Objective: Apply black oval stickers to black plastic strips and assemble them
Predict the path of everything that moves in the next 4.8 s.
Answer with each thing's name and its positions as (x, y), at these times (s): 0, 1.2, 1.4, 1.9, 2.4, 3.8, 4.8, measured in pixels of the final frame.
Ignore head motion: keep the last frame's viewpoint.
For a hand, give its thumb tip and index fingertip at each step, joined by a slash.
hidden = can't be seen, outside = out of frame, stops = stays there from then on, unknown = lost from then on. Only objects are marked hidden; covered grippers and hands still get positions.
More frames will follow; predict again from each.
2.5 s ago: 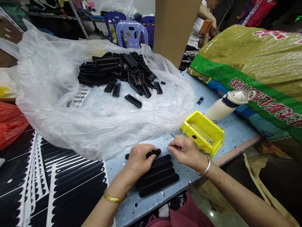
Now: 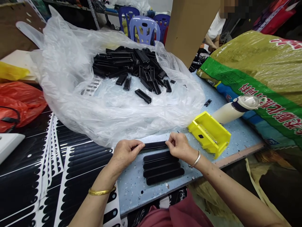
black plastic strip: (155, 146) (160, 146) (158, 149) (160, 151) (160, 150) (148, 133) (147, 129)
black plastic strip: (160, 163) (160, 163) (160, 163) (159, 162) (161, 162) (153, 145) (157, 156)
black plastic strip: (162, 170) (162, 170) (162, 170) (161, 170) (162, 170) (160, 152) (161, 165)
black plastic strip: (165, 176) (165, 176) (165, 176) (162, 178) (163, 177) (161, 169) (161, 169)
left hand: (143, 144)/(145, 147) (163, 145)/(154, 146) (151, 149)/(150, 150) (157, 182)/(147, 147) (143, 183)/(147, 148) (140, 149)/(133, 147) (139, 142)/(136, 133)
right hand: (168, 142)/(171, 146) (164, 141)/(173, 149) (169, 144)/(175, 151) (173, 157)/(169, 146) (176, 182)/(175, 153) (168, 142)/(170, 142) (160, 124)/(158, 126)

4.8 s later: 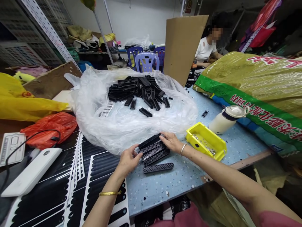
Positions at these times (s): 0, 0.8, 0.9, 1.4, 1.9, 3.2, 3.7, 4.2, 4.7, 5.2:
black plastic strip: (149, 141) (155, 155) stops
white sheet of black stickers: (106, 189) (106, 189) (106, 189) (106, 189) (116, 208) (115, 202) (118, 204) (114, 196) stops
black oval sticker: hidden hidden hidden hidden outside (118, 215) (123, 206) (168, 207) (160, 195) (160, 194)
black oval sticker: hidden hidden hidden hidden outside (114, 203) (114, 198) (117, 196) stops
left hand: (142, 152)/(140, 145) (139, 169)/(138, 157) (138, 178)/(139, 164) (131, 185)/(134, 173) outside outside outside (121, 210)/(136, 225) (155, 192)/(153, 202) (154, 193)/(154, 203)
right hand: (160, 136)/(158, 138) (176, 157)/(172, 152) (179, 167)/(173, 160) (180, 165)/(174, 161) outside outside (126, 203)/(130, 206) (171, 209)/(164, 211) (178, 201)/(174, 189) (169, 201)/(167, 190)

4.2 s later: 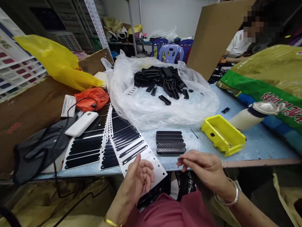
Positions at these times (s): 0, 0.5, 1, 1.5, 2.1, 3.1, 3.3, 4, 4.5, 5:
black oval sticker: (182, 159) (174, 156) (173, 156) (172, 157) (182, 153) (173, 155) (171, 155) stops
left hand: (143, 155)/(152, 170) (169, 153)/(166, 160) (168, 154)/(166, 162) (169, 154)/(167, 163) (164, 164)/(162, 156) (163, 159)/(162, 150) (163, 156)/(162, 150) (163, 156)/(162, 152) stops
right hand: (184, 161)/(178, 161) (188, 162)/(187, 154) (179, 163)/(179, 154) (179, 160)/(176, 160) (193, 157)/(189, 158) (186, 157)/(183, 157) (183, 157)/(180, 158) (180, 155)/(178, 157) stops

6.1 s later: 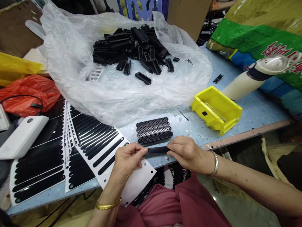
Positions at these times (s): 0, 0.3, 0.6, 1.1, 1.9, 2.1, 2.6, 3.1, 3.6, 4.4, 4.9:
white sheet of black stickers: (111, 160) (111, 160) (111, 160) (111, 160) (111, 160) (111, 160) (111, 160) (111, 160) (111, 160) (100, 181) (77, 198)
black oval sticker: (109, 163) (109, 163) (109, 163) (109, 163) (109, 163) (109, 163) (109, 163) (109, 163) (109, 163) (104, 188) (102, 185)
left hand: (149, 148)/(146, 153) (149, 148)/(146, 152) (149, 148)/(146, 152) (150, 149)/(146, 152) (148, 150)/(145, 151) (147, 150)/(145, 149) (160, 149)/(146, 150) (140, 147)/(141, 155) (82, 190)/(86, 203) (84, 208)/(90, 202) (80, 211)/(90, 202)
right hand: (168, 150)/(167, 151) (169, 151)/(165, 148) (170, 151)/(166, 147) (176, 149)/(172, 145) (179, 142)/(175, 142) (184, 140)/(177, 141) (171, 149)/(168, 154) (171, 147)/(171, 153) (176, 148)/(171, 144) (104, 193)/(102, 188) (92, 199)/(95, 193)

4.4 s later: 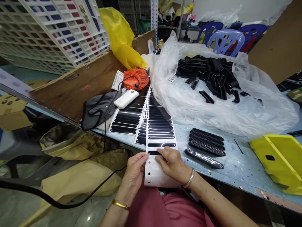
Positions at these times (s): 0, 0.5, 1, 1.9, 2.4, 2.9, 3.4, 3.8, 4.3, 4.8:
white sheet of black stickers: (160, 146) (159, 144) (159, 133) stops
black oval sticker: (156, 153) (156, 151) (209, 139) (243, 153) (209, 148) (210, 145) (211, 152) (227, 150) (216, 149) (204, 146)
left hand: (151, 154)/(151, 155) (153, 154)/(154, 154) (154, 154)/(151, 160) (177, 149)/(173, 152) (203, 138)/(196, 142) (210, 140)/(205, 144) (199, 144)/(195, 145) (196, 155)/(194, 150) (193, 144)/(193, 141) (193, 145)/(196, 142)
right hand: (158, 156)/(156, 152) (152, 154)/(151, 152) (231, 136)/(228, 137) (256, 160)/(252, 156) (259, 166)/(249, 159) (221, 152)/(216, 150) (231, 158)/(223, 157) (233, 153)/(229, 151) (226, 154)/(222, 154) (215, 150)/(209, 150)

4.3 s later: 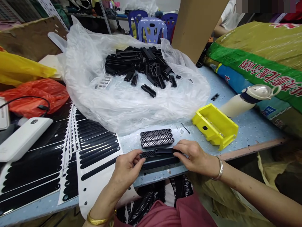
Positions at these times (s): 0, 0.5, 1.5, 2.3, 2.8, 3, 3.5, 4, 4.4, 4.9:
black oval sticker: (167, 151) (156, 154) stops
left hand: (145, 158)/(146, 153) (145, 160)/(147, 153) (145, 159)/(146, 153) (145, 159)/(146, 153) (145, 159)/(146, 153) (145, 158)/(146, 153) (145, 158)/(146, 153) (142, 154)/(146, 153) (147, 155)/(147, 155) (145, 151)/(147, 153)
right hand: (175, 152)/(173, 153) (164, 155)/(161, 156) (163, 154)/(163, 155) (163, 153)/(162, 155) (163, 153)/(163, 155) stops

